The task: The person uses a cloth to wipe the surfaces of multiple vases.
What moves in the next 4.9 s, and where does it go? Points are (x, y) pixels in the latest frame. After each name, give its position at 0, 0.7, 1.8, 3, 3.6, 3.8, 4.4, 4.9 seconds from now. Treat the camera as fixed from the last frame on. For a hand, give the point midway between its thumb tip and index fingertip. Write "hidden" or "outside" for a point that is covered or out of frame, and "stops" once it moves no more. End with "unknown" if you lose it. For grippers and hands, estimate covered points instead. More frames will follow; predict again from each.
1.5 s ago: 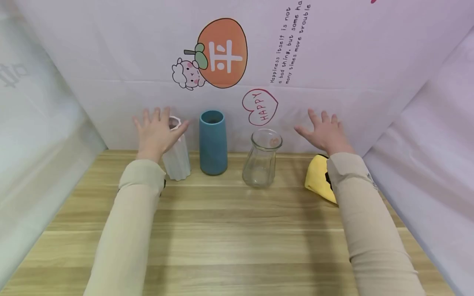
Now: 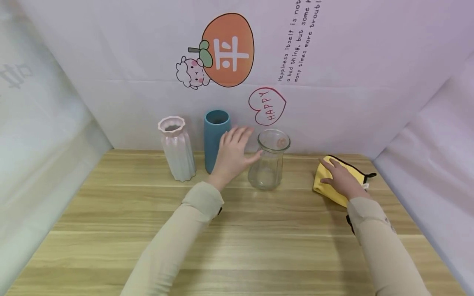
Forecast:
clear glass vase: (269, 160) (269, 160) (269, 160) (270, 162) (266, 163) (265, 164) (264, 166) (260, 169)
yellow cloth with black trim: (341, 181) (341, 181) (341, 181) (340, 181) (337, 180) (330, 177) (305, 169) (289, 169)
left hand: (262, 141) (273, 143) (280, 141) (279, 143) (275, 146) (274, 147) (272, 148) (268, 151)
right hand: (324, 170) (320, 180) (319, 184) (320, 186) (320, 181) (318, 176) (306, 161) (290, 159)

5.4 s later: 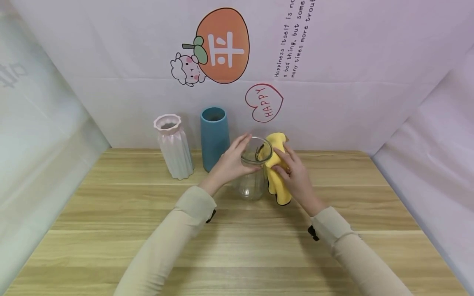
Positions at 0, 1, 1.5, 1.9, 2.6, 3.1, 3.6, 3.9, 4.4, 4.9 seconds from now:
yellow cloth with black trim: (278, 169) (266, 180) (266, 181) (267, 181) (276, 172) (269, 170) (270, 175) (270, 178) (274, 183) (267, 178)
right hand: (278, 159) (270, 160) (269, 163) (269, 167) (279, 159) (272, 161) (272, 169) (268, 172) (272, 176) (267, 167)

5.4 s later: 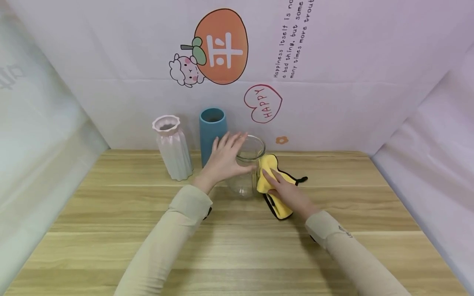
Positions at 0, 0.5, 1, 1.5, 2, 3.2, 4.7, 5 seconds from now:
yellow cloth with black trim: (276, 186) (268, 178) (265, 179) (275, 184) (267, 173) (269, 176) (263, 173) (261, 173)
right hand: (269, 180) (268, 167) (265, 170) (268, 179) (268, 163) (268, 170) (264, 166) (261, 167)

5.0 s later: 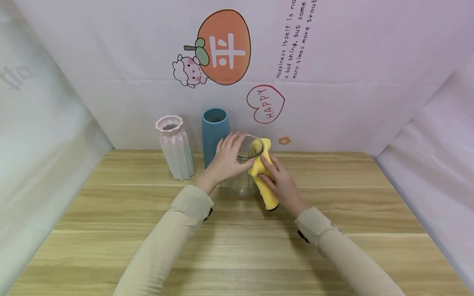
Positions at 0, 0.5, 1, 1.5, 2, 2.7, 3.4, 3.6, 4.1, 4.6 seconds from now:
yellow cloth with black trim: (264, 173) (272, 183) (268, 169) (273, 184) (269, 179) (264, 177) (271, 182) (268, 175) (263, 175) (275, 184)
right hand: (264, 167) (269, 182) (270, 162) (269, 180) (269, 172) (264, 171) (270, 174) (268, 168) (264, 169) (269, 183)

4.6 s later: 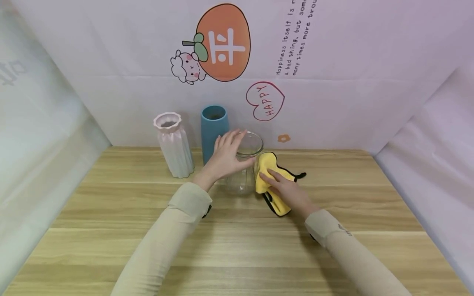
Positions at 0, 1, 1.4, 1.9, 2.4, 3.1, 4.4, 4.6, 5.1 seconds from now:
yellow cloth with black trim: (274, 183) (264, 175) (273, 180) (266, 172) (270, 180) (266, 170) (267, 167) (266, 172) (276, 181)
right hand: (269, 181) (264, 168) (268, 177) (266, 166) (267, 176) (267, 163) (268, 161) (266, 164) (271, 177)

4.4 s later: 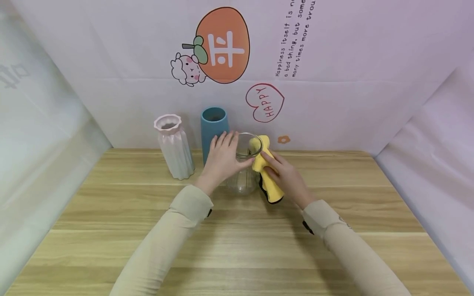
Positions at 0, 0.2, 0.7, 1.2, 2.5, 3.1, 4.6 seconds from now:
yellow cloth with black trim: (267, 169) (266, 173) (276, 182) (265, 174) (269, 169) (278, 183) (273, 182)
right hand: (267, 162) (266, 165) (271, 178) (266, 165) (271, 161) (271, 179) (270, 173)

